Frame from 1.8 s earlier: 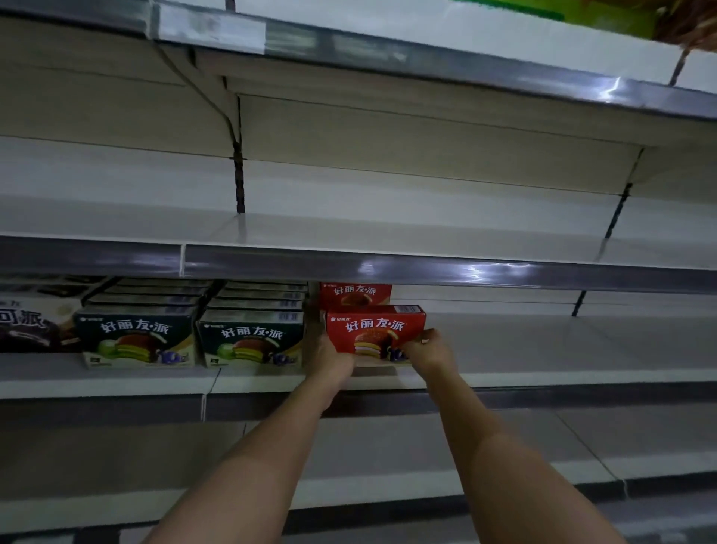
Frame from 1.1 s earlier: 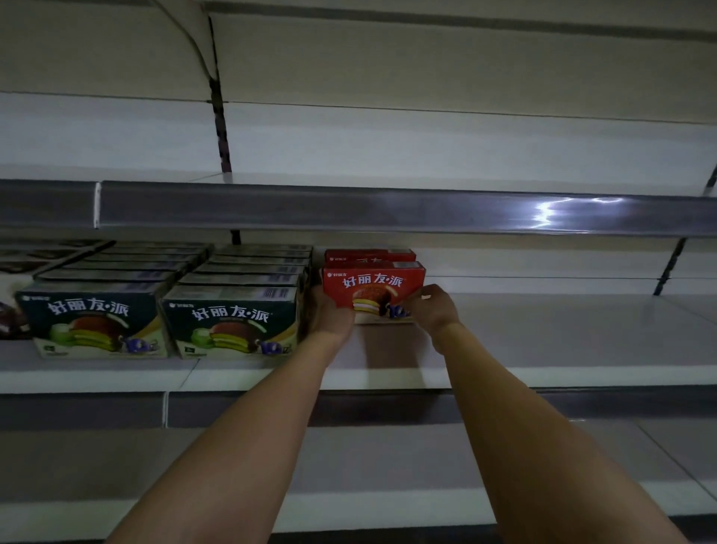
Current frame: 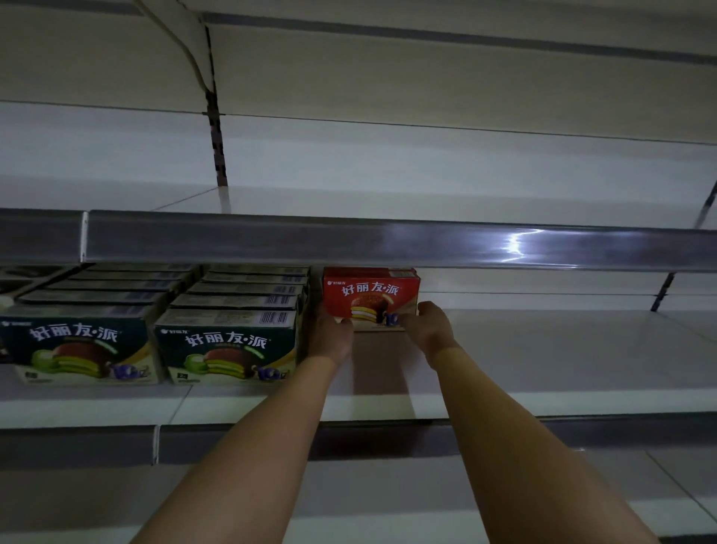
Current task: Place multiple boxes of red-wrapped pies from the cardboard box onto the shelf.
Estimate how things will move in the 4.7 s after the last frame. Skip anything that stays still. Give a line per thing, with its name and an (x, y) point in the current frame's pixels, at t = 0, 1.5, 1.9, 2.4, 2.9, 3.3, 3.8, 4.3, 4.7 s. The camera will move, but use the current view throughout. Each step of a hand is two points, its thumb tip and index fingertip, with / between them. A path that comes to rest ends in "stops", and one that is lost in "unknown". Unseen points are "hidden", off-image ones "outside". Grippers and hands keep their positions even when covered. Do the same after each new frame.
left hand: (348, 315)/(340, 300) (438, 505)/(442, 488) outside unknown
right hand: (401, 314)/(405, 319) outside outside unknown

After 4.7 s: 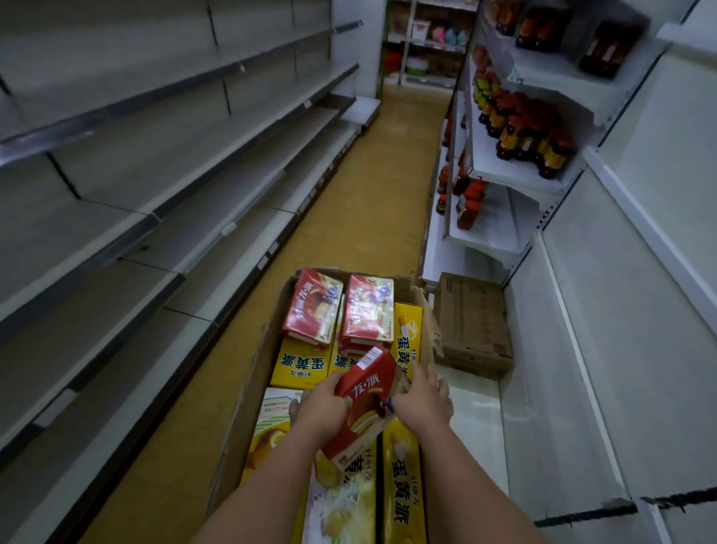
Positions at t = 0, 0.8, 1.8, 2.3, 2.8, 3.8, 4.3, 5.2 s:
red pie box: (364, 404) (248, 404) outside outside outside outside outside outside
left hand: (347, 396)/(348, 372) (210, 413)/(190, 408) outside outside outside outside outside outside
right hand: (389, 392)/(415, 357) (301, 374)/(306, 367) outside outside outside outside outside outside

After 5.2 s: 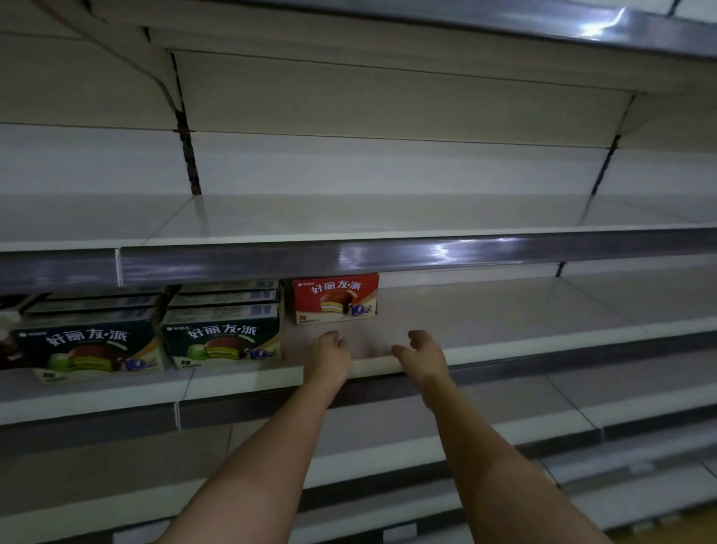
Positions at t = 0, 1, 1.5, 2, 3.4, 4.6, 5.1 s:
red pie box: outside outside outside outside outside outside (435, 520)
left hand: (338, 337)/(339, 340) (474, 515)/(479, 510) outside outside outside outside (376, 513)/(359, 459)
right hand: (392, 345)/(409, 331) outside outside unknown

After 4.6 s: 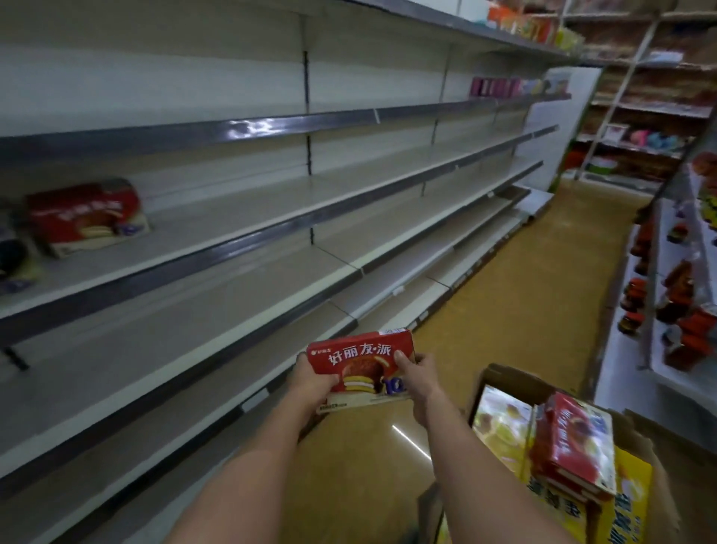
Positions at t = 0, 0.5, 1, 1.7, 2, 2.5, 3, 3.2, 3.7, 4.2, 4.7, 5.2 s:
red pie box: (361, 370) (209, 310) (126, 264) (113, 232) (101, 230) (100, 227) (99, 227) (106, 225) stops
left hand: (338, 378)/(320, 359) (161, 316)/(142, 299) (89, 285)/(54, 262) (98, 247)/(66, 235) (90, 247)/(85, 256) (90, 232)/(54, 223) (84, 238)/(64, 237) (88, 242)/(67, 237) (130, 237)/(138, 232) (206, 278)/(213, 278) (340, 338)/(344, 343) (481, 414)/(482, 424)
right hand: (395, 353)/(404, 357) (235, 295)/(248, 293) (138, 258)/(164, 252) (123, 220)/(142, 218) (112, 217)/(128, 217) (121, 215)/(132, 217) (125, 225)/(142, 221) (138, 229)/(154, 224) (180, 235)/(199, 227) (249, 289)/(272, 281) (381, 355)/(401, 354) (547, 453)/(556, 454)

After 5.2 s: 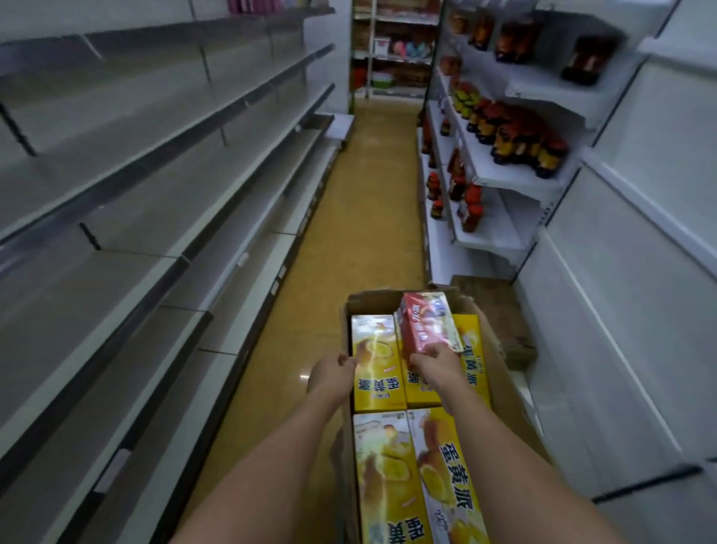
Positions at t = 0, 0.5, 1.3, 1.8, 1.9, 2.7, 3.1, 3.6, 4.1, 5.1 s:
pair of red pie boxes: (429, 325) (429, 325) (424, 322) (421, 332) (419, 330) (400, 304) (290, 346) (23, 428) outside outside
left hand: (351, 354)/(355, 361) (405, 337)/(395, 335) (422, 327)/(410, 332) (411, 336)/(402, 331) (408, 333)/(400, 330) (397, 309)/(369, 320) (268, 349)/(247, 349) outside outside outside
right hand: (411, 356)/(417, 351) (450, 343)/(462, 341) (443, 330)/(451, 340) (427, 334)/(435, 355) (424, 333)/(424, 352) (390, 313)/(384, 331) (313, 320)/(327, 328) (66, 384)/(101, 384) outside outside

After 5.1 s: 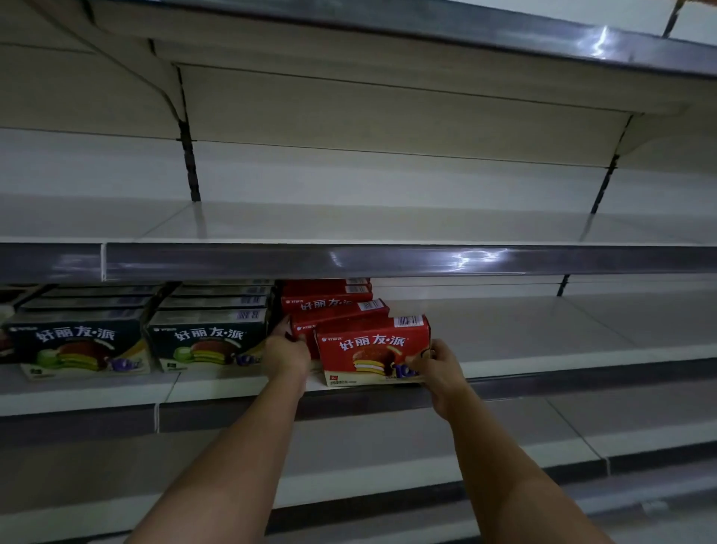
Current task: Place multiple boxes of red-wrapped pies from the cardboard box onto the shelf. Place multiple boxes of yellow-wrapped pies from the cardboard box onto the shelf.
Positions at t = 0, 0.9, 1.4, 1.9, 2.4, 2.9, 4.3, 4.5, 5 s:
pair of red pie boxes: (364, 344) (349, 346) (343, 340) (331, 333) (329, 332) (330, 332) hidden hidden hidden
left hand: (300, 331)/(292, 314) (290, 339)/(291, 325) (310, 362)/(296, 348) (297, 355)/(278, 344) (304, 354)/(297, 346) (312, 344)/(311, 340) outside outside unknown
right hand: (406, 362)/(413, 347) (380, 355)/(389, 340) (379, 353)/(377, 341) (363, 332)/(358, 332) (363, 332)/(379, 330) (379, 334)/(389, 337) outside unknown

